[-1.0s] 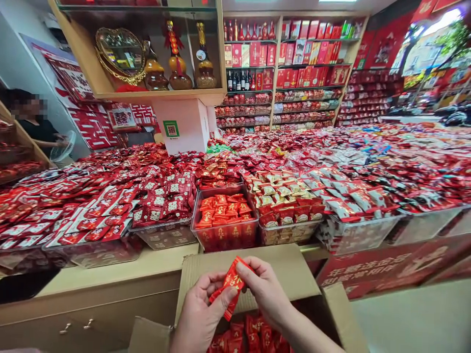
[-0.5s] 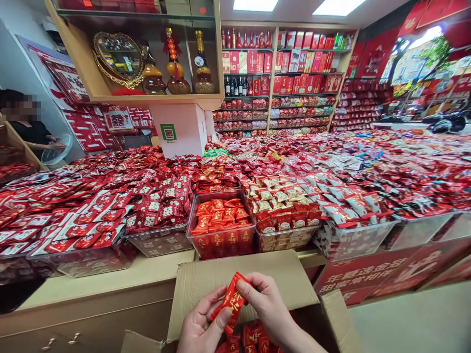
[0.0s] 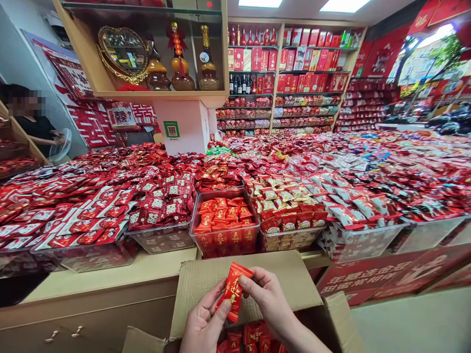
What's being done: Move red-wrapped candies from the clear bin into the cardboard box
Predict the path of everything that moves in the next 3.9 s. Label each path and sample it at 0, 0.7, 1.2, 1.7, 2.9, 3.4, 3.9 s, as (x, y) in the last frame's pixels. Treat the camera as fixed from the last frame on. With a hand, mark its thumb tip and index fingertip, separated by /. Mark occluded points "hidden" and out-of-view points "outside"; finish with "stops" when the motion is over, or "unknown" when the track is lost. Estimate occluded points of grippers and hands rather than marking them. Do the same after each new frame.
small stack of red-wrapped candies: (234, 291) (233, 296) (233, 295) (235, 300) (235, 299) (232, 297) (233, 279)
right hand: (240, 278)/(240, 286) (238, 281)/(238, 289) (236, 282)/(238, 292) (238, 283)/(239, 292) (241, 285)/(240, 285) (236, 318)/(230, 307) (243, 294)/(237, 292)

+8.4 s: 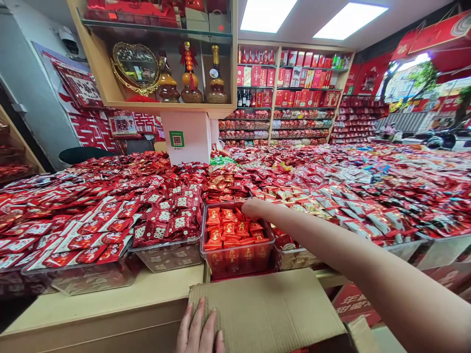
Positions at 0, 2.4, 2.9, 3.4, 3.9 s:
handful of red-wrapped candies: hidden (194, 295) (193, 280) (186, 291) (179, 301)
left hand: (214, 328)/(214, 312) (203, 293)/(192, 282) (201, 278)/(201, 273) unknown
right hand: (254, 221)/(249, 216) (239, 216)/(243, 211) (214, 290)/(218, 291) (244, 217)/(244, 213) (245, 219)/(246, 217)

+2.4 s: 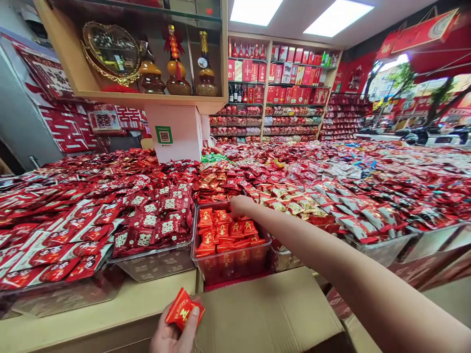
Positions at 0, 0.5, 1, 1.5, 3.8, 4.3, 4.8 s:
handful of red-wrapped candies: (183, 310) (181, 297) (173, 309) (166, 319) hidden hidden (178, 339)
left hand: (194, 308)/(181, 294) (190, 295)/(191, 285) unknown
right hand: (232, 217)/(236, 212) (206, 307)/(210, 306) (238, 218)/(238, 214) (239, 220)/(239, 218) (231, 217)/(229, 219) (217, 222)/(217, 213) (211, 254)/(208, 251)

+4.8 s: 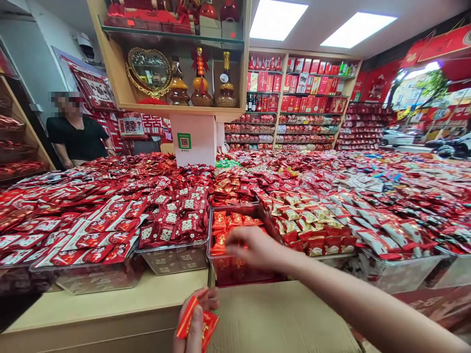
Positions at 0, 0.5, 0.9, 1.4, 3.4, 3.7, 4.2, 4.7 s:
handful of red-wrapped candies: (197, 323) (231, 309) (245, 262) hidden hidden hidden hidden hidden
left hand: (197, 299)/(204, 287) (215, 278)/(226, 264) (216, 283)/(228, 277) (226, 312)/(228, 302) (249, 222)/(248, 219) (240, 219)/(238, 217) (236, 220)/(232, 218) (231, 218)/(227, 217)
right hand: (228, 250)/(225, 248) (244, 322)/(249, 313) (252, 269)/(256, 269) (253, 217)/(254, 221) unknown

